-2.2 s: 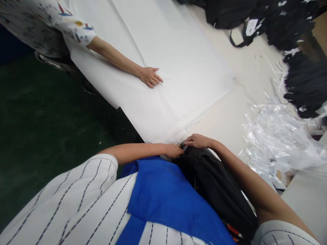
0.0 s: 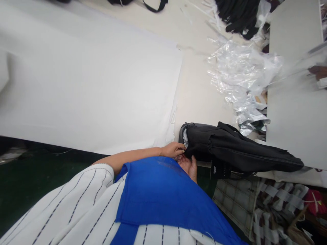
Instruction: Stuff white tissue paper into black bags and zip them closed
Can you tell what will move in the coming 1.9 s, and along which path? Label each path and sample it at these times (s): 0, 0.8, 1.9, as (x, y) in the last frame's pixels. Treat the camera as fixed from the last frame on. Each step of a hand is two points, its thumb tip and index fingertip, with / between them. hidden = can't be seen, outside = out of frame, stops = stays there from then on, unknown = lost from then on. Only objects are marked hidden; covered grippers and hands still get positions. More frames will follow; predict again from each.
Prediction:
black bag with gray trim: (238, 148) (237, 150) (234, 154)
right hand: (192, 154)/(185, 154) (185, 155)/(185, 157) (182, 157)/(183, 159)

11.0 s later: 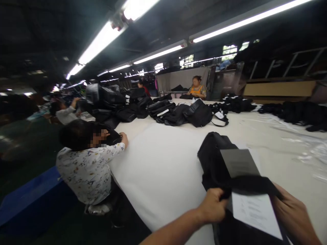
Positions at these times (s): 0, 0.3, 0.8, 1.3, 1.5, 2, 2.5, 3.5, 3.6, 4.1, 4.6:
black bag with hang tags: (232, 187) (270, 223) outside outside outside outside outside (269, 225) (264, 225) (269, 241) (278, 233)
left hand: (242, 204)/(243, 198) (223, 180)/(221, 183) (296, 216)/(286, 219) outside outside outside outside (245, 211)/(236, 206) (234, 209)/(227, 206) (238, 225)/(231, 226) outside/(244, 202)

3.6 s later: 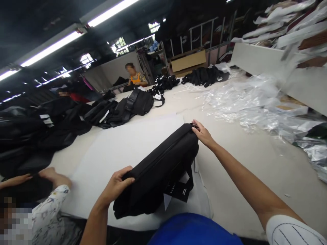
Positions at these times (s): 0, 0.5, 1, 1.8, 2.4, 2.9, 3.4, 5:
black bag with hang tags: (157, 170) (157, 178) (165, 169) (218, 164) (208, 168) (175, 181) (182, 180) (205, 196)
left hand: (135, 175)/(135, 175) (135, 184)/(136, 186) (147, 188)/(139, 167) (192, 147)/(189, 147) (181, 157)/(179, 157) unknown
right hand: (193, 127)/(191, 119) (198, 129)/(191, 126) (199, 132)/(193, 128) (292, 154)/(288, 145) (269, 184)/(265, 176) (228, 208)/(228, 201) (217, 164)/(219, 171) (225, 183)/(221, 185)

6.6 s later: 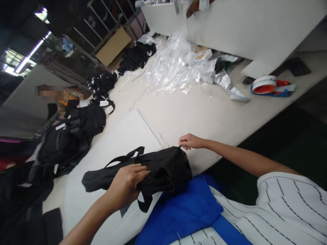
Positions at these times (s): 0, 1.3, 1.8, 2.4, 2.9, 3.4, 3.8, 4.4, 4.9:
black bag with hang tags: (143, 174) (121, 179) (118, 178) (145, 157) (153, 154) (153, 153) (153, 155) (156, 156) (155, 154)
left hand: (140, 179)/(145, 186) (148, 167)/(146, 175) (143, 166)/(136, 167) (140, 121)/(139, 119) (157, 116)/(155, 115) (163, 114)/(160, 112) (164, 116)/(161, 115) (170, 120)/(168, 120) (168, 118)/(167, 118)

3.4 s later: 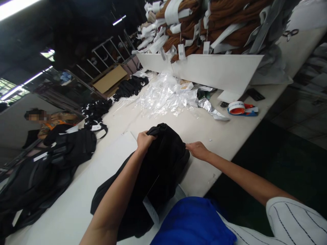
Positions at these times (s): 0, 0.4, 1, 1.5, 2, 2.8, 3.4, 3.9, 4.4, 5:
black bag with hang tags: (148, 178) (148, 181) (152, 182) (150, 179) (152, 183) (149, 179) (147, 173) (145, 152) (153, 149) (155, 144)
left hand: (156, 137)/(154, 135) (158, 139)/(155, 138) (163, 142)/(161, 142) (161, 140)/(160, 140) (166, 142)/(165, 142) (166, 139)/(164, 140) (129, 163)/(127, 165) (125, 137)/(122, 138) unknown
right hand: (187, 147)/(188, 150) (187, 146)/(188, 149) (189, 148)/(189, 150) (191, 153)/(192, 155) (194, 154)/(194, 156) unknown

